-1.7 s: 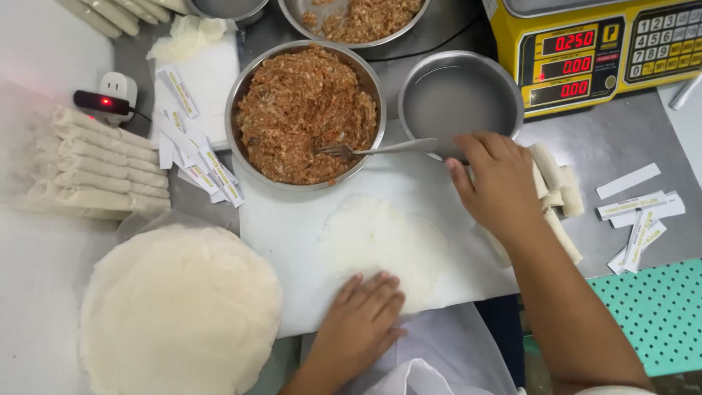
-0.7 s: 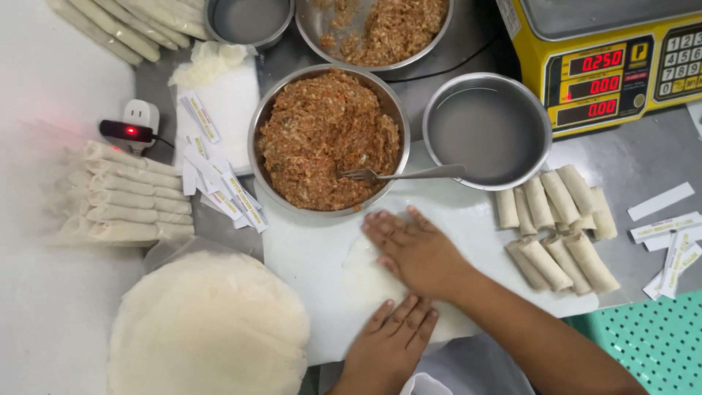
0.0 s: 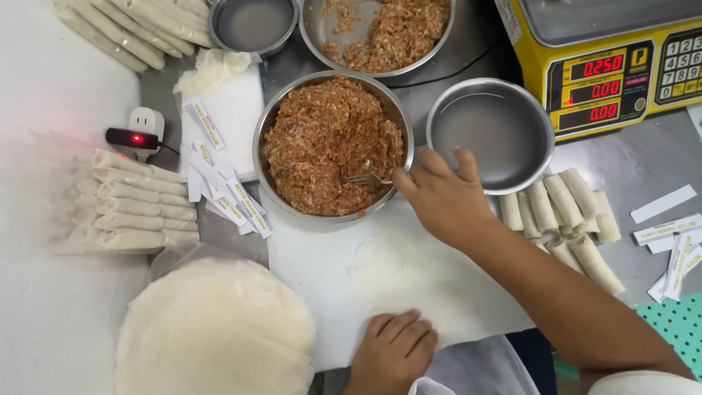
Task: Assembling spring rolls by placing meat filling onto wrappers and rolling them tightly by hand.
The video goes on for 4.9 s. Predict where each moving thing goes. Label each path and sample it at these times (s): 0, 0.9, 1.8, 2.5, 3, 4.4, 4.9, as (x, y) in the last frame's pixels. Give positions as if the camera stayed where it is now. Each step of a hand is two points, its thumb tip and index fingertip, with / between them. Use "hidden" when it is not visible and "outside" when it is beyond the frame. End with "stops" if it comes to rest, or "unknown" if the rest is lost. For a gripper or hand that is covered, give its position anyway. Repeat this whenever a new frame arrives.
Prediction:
metal fork: (386, 181) (399, 165) (472, 307) (467, 311) (368, 194) (396, 196) (396, 196)
left hand: (434, 330)/(433, 337) (411, 332)/(425, 344) (426, 341)/(426, 352) (417, 341)/(424, 353) (406, 336)/(415, 338) (407, 310)/(393, 302) (392, 341)/(389, 308)
right hand: (439, 188)/(412, 182) (417, 164)/(422, 171) (487, 300)/(513, 305) (480, 305)/(504, 308) (412, 200)/(385, 189) (434, 301)/(438, 287) (467, 316)/(442, 281)

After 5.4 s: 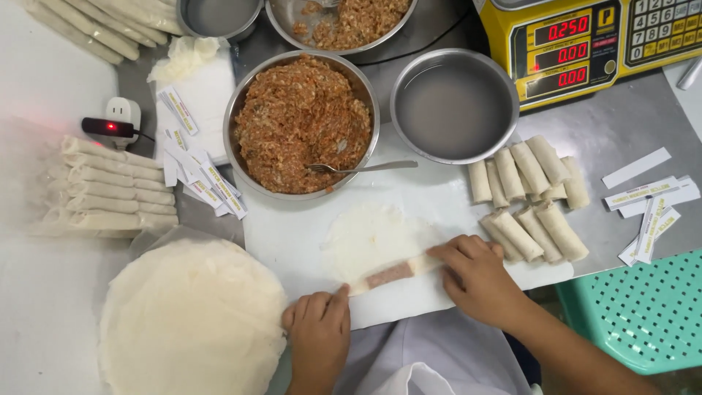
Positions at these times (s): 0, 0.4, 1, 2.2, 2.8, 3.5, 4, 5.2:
thin white spring roll wrapper: (388, 255) (392, 246) (376, 248) (377, 248) (377, 257) (376, 249) (376, 237) (368, 229)
left hand: (338, 301)/(347, 290) (372, 290)/(387, 282) (372, 291)/(382, 289) (376, 292)/(378, 277) (378, 295)/(378, 276) (377, 282)/(378, 276) (374, 275)/(377, 256) (355, 238)/(356, 236)
right hand: (450, 274)/(429, 255) (447, 273)/(432, 271) (411, 283)/(385, 278) (373, 221)/(359, 188) (359, 240)/(336, 212) (400, 273)/(392, 272) (400, 254)/(385, 250) (383, 228)/(383, 229)

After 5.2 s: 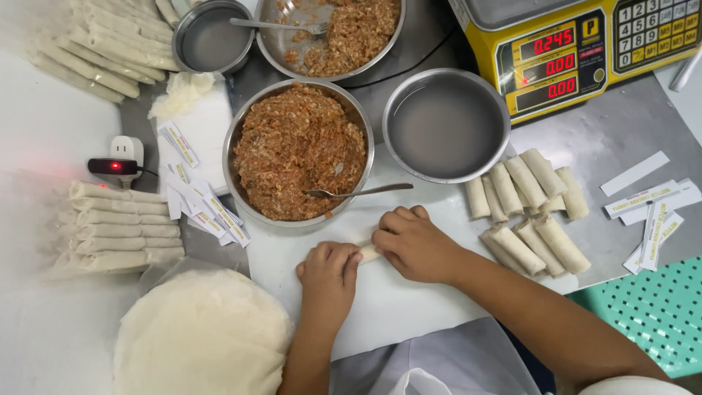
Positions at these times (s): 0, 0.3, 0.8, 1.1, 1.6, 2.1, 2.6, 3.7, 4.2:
thin white spring roll wrapper: (367, 251) (368, 245) (362, 240) (355, 232) (353, 216) (358, 253) (523, 247) (538, 255) (538, 255)
thin white spring roll wrapper: hidden hidden hidden hidden hidden hidden (195, 360) (412, 392) (406, 372)
left hand: (357, 258)/(358, 256) (361, 257)/(359, 243) (349, 255)/(357, 238) (344, 240)/(341, 232) (358, 236)/(346, 209) (375, 304)/(373, 286) (264, 374)/(260, 354) outside/(405, 366) (424, 370)/(417, 362)
right hand: (383, 247)/(383, 248) (383, 252)/(379, 238) (388, 237)/(383, 240) (370, 225)/(366, 219) (374, 219)/(354, 202) (380, 249)/(370, 247) (514, 256)/(529, 229) (448, 362)/(435, 357) (423, 367)/(407, 341)

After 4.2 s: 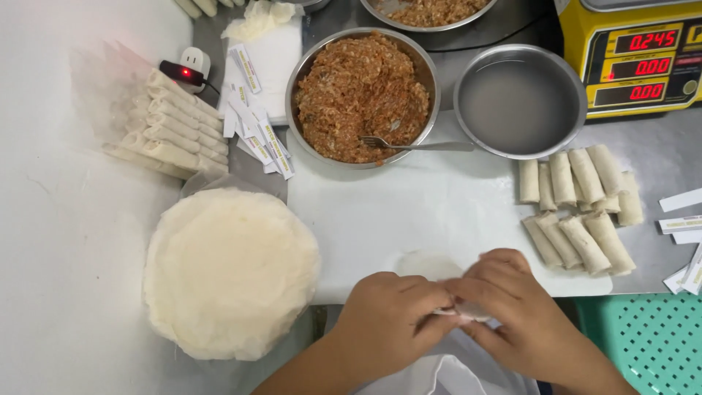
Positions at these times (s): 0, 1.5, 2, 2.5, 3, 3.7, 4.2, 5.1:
metal fork: (415, 146) (415, 146) (415, 146) (415, 146) (409, 83) (444, 184) (471, 280) (469, 227)
thin white spring roll wrapper: (452, 298) (415, 241) (413, 254) (418, 256) (417, 241) stops
left hand: (457, 313)/(450, 306) (435, 320)/(431, 273) (401, 263)/(373, 214) (399, 263)/(373, 215) (424, 302)/(439, 287) (420, 291)/(425, 286) (413, 297)/(416, 302) (409, 289)/(414, 307)
right hand: (452, 313)/(443, 286) (493, 155)/(497, 134) (400, 209)/(395, 175) (410, 199)/(412, 180) (468, 94)/(442, 93) (458, 177)/(476, 193) (485, 277)/(513, 290) (491, 223)/(513, 229)

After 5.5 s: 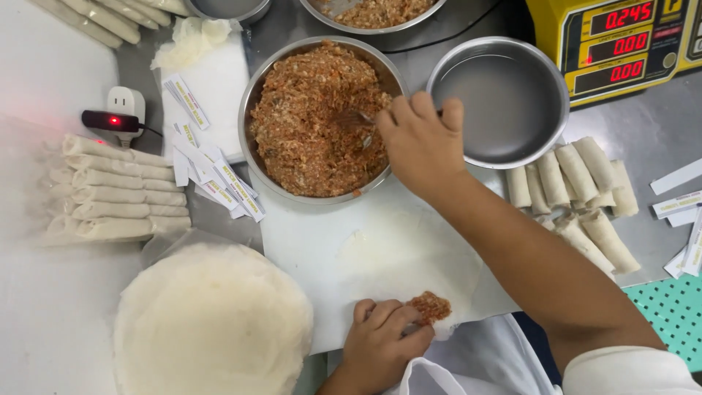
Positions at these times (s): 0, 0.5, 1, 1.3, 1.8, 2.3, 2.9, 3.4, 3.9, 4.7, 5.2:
metal fork: (373, 118) (385, 144) (458, 291) (455, 293) (471, 269) (385, 155) (395, 163) stops
thin white spring roll wrapper: (410, 266) (410, 266) (410, 266) (410, 266) (410, 266) (410, 266) (408, 246) (411, 255) (403, 252) (404, 258) (411, 256)
left hand: (415, 326)/(425, 337) (424, 320)/(422, 337) (425, 331)/(426, 336) (417, 327)/(424, 338) (414, 322)/(419, 342) (424, 330)/(419, 333) (409, 283)/(406, 265) (421, 302)/(413, 289) (399, 286)/(386, 273) (396, 318)/(389, 283) (359, 292)/(369, 287)
right hand: (412, 135)/(400, 134) (406, 140)/(410, 153) (467, 283)/(493, 288) (464, 286)/(490, 292) (481, 264)/(505, 273) (436, 177)/(403, 158) (439, 279)/(424, 272) (437, 291)/(432, 288) (418, 276)/(421, 253) (464, 289)/(433, 258) (471, 273)/(462, 264)

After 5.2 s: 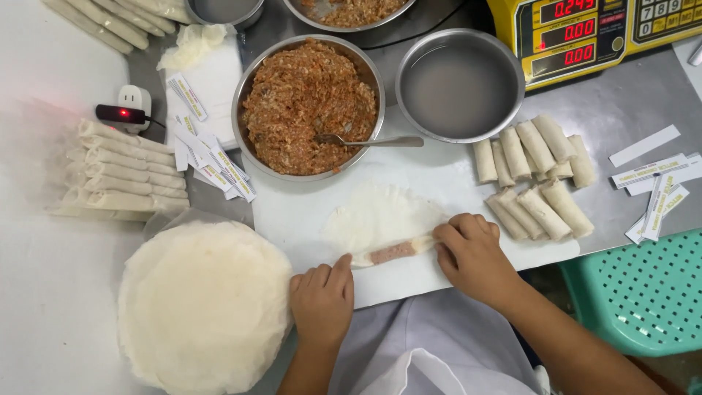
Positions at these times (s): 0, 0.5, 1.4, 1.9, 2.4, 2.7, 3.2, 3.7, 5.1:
thin white spring roll wrapper: (387, 233) (399, 227) (372, 221) (381, 229) (381, 231) (381, 236) (379, 230) (375, 219) (371, 215)
left hand: (338, 265)/(347, 259) (385, 266)/(390, 256) (371, 268)/(387, 257) (372, 269)/(381, 267) (376, 266)/(380, 269) (376, 268)/(381, 262) (385, 269)/(380, 258) (364, 244)/(378, 242) (359, 221)/(361, 218)
right hand: (446, 249)/(437, 241) (455, 249)/(443, 244) (388, 248)/(368, 219) (388, 214)/(372, 184) (377, 203)/(364, 171) (364, 219)/(341, 196) (401, 255)/(388, 248) (403, 236)/(387, 237) (385, 214)/(386, 214)

